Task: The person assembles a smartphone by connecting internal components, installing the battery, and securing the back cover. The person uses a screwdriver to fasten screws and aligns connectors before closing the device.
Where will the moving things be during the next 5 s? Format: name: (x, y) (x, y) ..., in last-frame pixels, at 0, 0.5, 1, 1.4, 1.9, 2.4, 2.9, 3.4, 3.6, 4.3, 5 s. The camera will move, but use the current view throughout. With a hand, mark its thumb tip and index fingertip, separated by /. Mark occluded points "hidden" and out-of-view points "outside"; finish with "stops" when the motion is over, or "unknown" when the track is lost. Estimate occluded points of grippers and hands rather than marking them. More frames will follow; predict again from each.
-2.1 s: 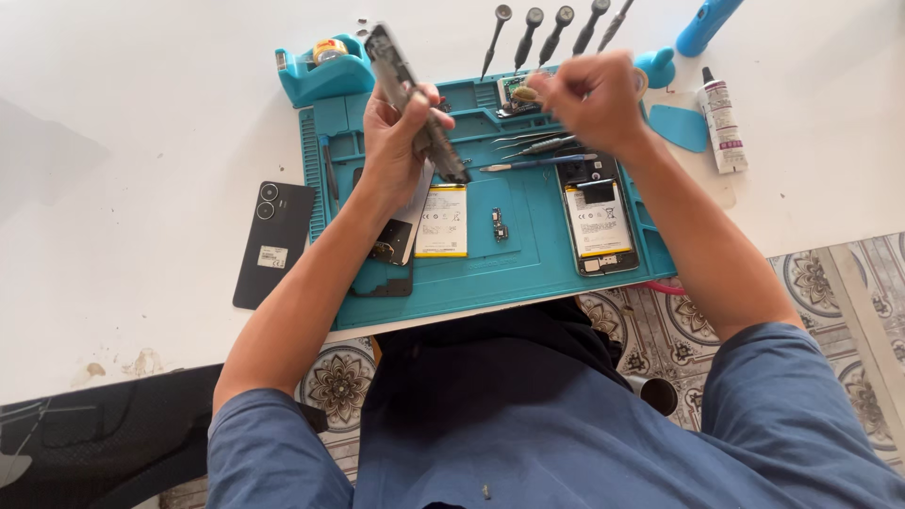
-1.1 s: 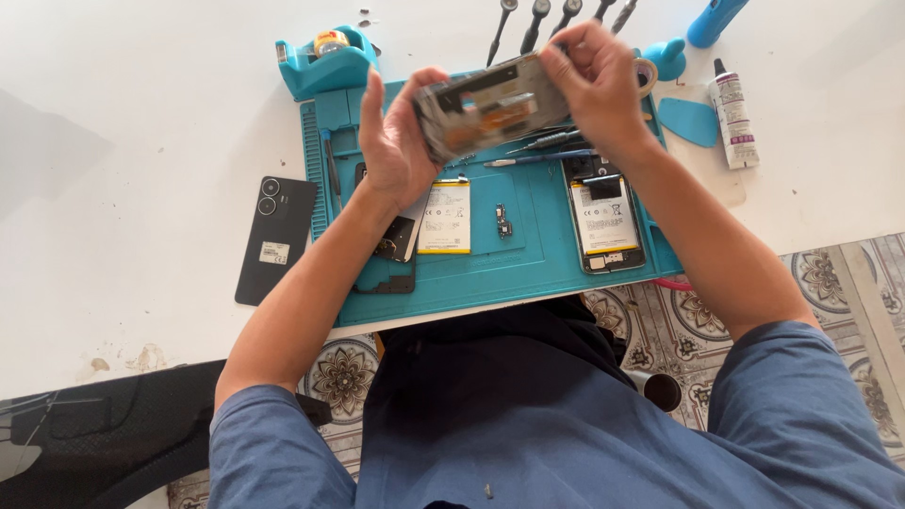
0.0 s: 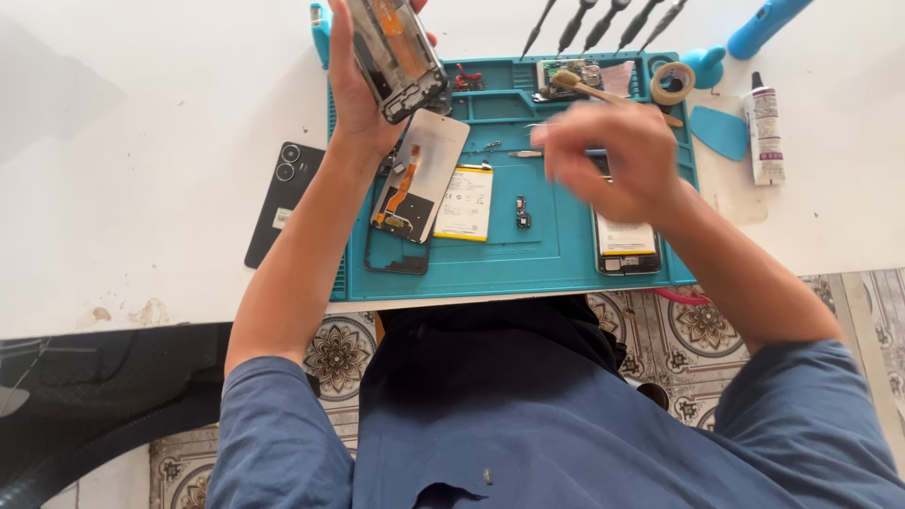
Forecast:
phone midframe with orange flex cables: (392, 40) (392, 46) (397, 48) (389, 37) (384, 38) (352, 34) (362, 41) (350, 36) (351, 34) (383, 44) (445, 56)
display panel with silver back: (420, 175) (420, 175) (420, 175) (420, 175) (413, 166) (411, 168) (406, 173) (431, 143) (440, 117) (481, 106) (483, 100)
left hand: (335, 21)/outside (341, 23)/(407, 13) (348, 24)/(417, 13) (318, 7)/outside (307, 4)/outside outside outside outside (293, 2)/outside (341, 3)/outside (469, 55)/(442, 21)

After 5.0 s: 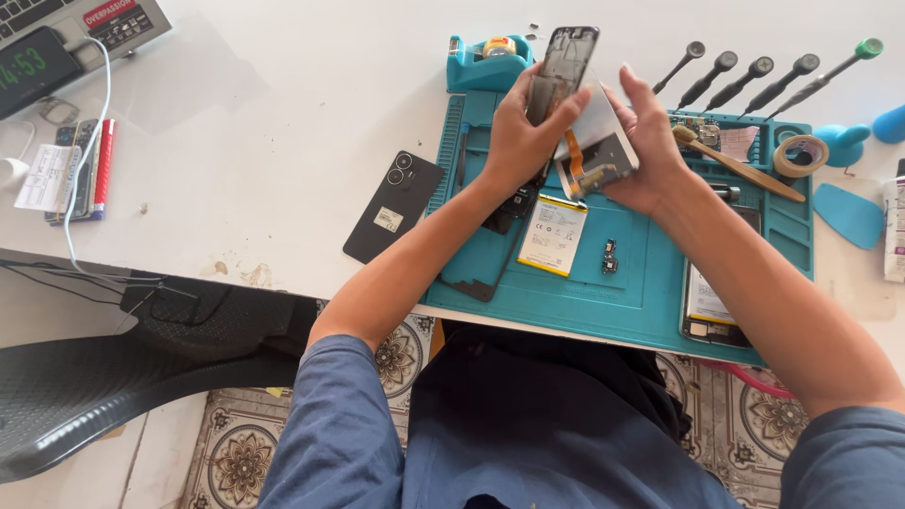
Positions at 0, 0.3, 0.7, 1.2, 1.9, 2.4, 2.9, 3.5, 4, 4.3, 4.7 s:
phone midframe with orange flex cables: (557, 93) (546, 90) (526, 94) (526, 92) (534, 98) (536, 99) (542, 102) (557, 113) (569, 118) stops
display panel with silver back: (594, 141) (596, 119) (624, 86) (598, 102) (576, 124) stops
left hand: (582, 96)/(560, 62) (558, 78)/(554, 44) (508, 63)/(560, 45) (514, 69)/(544, 49) (529, 76)/(543, 48) (533, 73)/(551, 55) (545, 79)/(558, 48) (561, 94)/(573, 57) (567, 106)/(580, 57) (572, 107)/(577, 56) (565, 100)/(574, 64)
right hand: (630, 71)/(572, 87) (626, 71)/(577, 79) (622, 63)/(628, 13) (590, 87)/(613, 33) (567, 113)/(590, 53) (568, 105)/(594, 49) (566, 99)/(590, 53) (561, 108)/(588, 52) (562, 106)/(582, 55) (558, 111)/(572, 65) (552, 117)/(562, 76)

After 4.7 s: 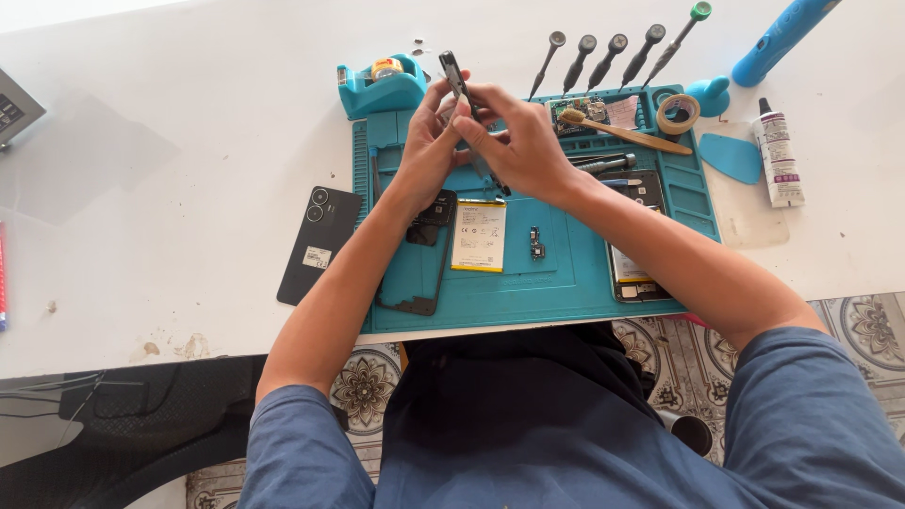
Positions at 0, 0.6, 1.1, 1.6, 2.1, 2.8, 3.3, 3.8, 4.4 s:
phone midframe with orange flex cables: (474, 123) (465, 108) (485, 92) (441, 85) (393, 73) (400, 82) (375, 79) (396, 94) (425, 106)
left hand: (467, 105)/(470, 69) (463, 95)/(465, 80) (484, 132)/(483, 79) (424, 77)/(449, 44) (381, 66)/(404, 43) (383, 65)/(417, 37) (304, 70)/(377, 26) (341, 66)/(398, 29) (368, 80)/(447, 61)
right hand: (458, 123)/(459, 83) (488, 88)/(481, 87) (513, 58)/(497, 68) (510, 53)/(508, 59) (536, 158)/(546, 153) (492, 208)/(497, 199) (489, 211)/(493, 199) (554, 125)/(577, 98) (550, 125)/(612, 82)

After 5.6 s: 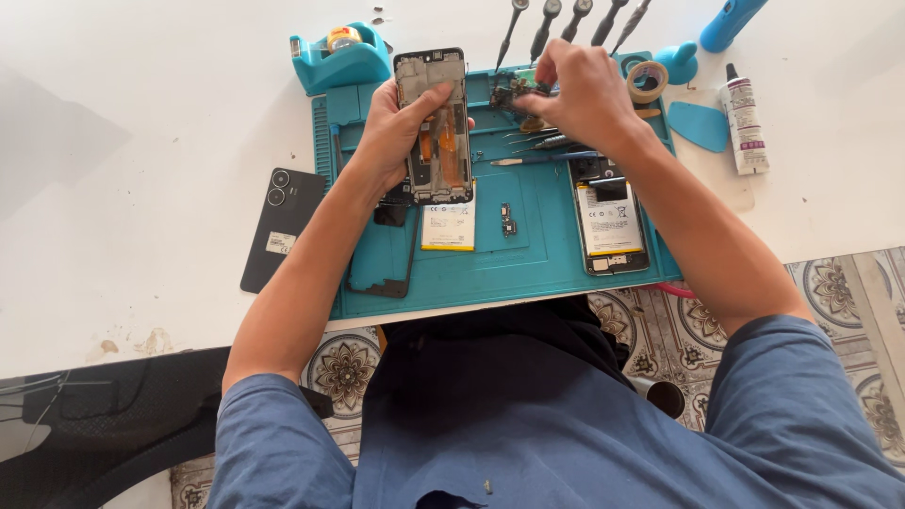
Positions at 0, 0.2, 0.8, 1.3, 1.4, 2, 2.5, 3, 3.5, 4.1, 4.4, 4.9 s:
phone midframe with orange flex cables: (434, 127) (461, 153) (470, 162) (457, 149) (457, 149) (460, 156) stops
phone motherboard: (518, 93) (506, 76) (474, 90) (446, 85) (443, 85) (445, 104) stops
left hand: (446, 86)/(444, 85) (472, 103)/(473, 101) (490, 124)/(486, 103) (458, 90)/(460, 92) (457, 91)/(455, 95) (458, 92)/(454, 104) (466, 95)/(475, 107) (463, 94)/(463, 113) (466, 99)/(466, 118) stops
right hand: (517, 97)/(541, 75) (512, 64)/(526, 56) (500, 78)/(502, 58) (502, 92)/(497, 89) (492, 103)/(486, 95) (481, 107)/(477, 106) (480, 116)/(480, 115) (481, 114)/(484, 121) (484, 111)/(487, 121) (486, 109)/(480, 108) (487, 113)/(482, 112) (488, 114)/(486, 114)

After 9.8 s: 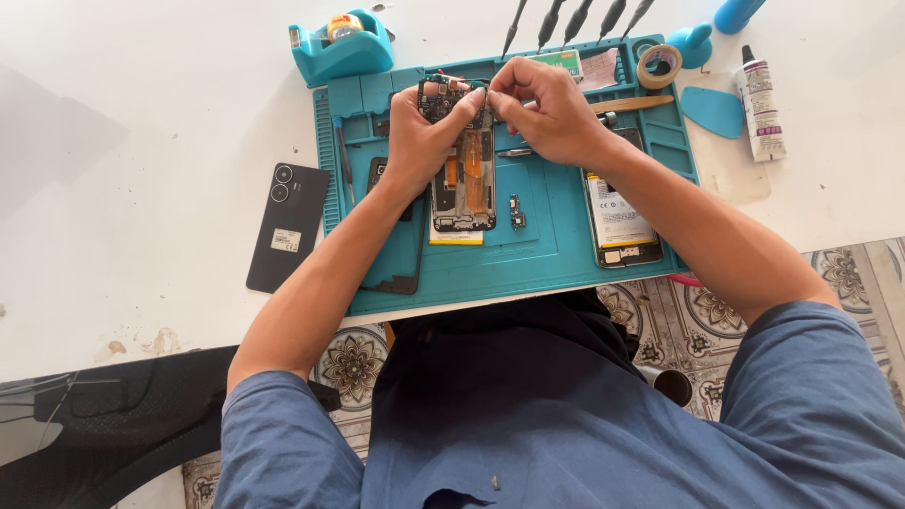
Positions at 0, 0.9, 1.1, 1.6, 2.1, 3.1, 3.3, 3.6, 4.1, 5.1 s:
phone motherboard: (450, 100) (452, 103) (453, 104) (455, 99) (454, 101) (460, 103) (461, 103) (462, 103) (471, 109) (474, 110)
right hand: (492, 97)/(493, 103) (494, 95)/(493, 102) (494, 97)/(494, 104) (497, 93)/(492, 100) (495, 93)/(493, 101) (507, 86)/(503, 105) (504, 93)/(501, 100) (502, 90)/(501, 97) (505, 86)/(508, 92) (515, 96)/(514, 98)

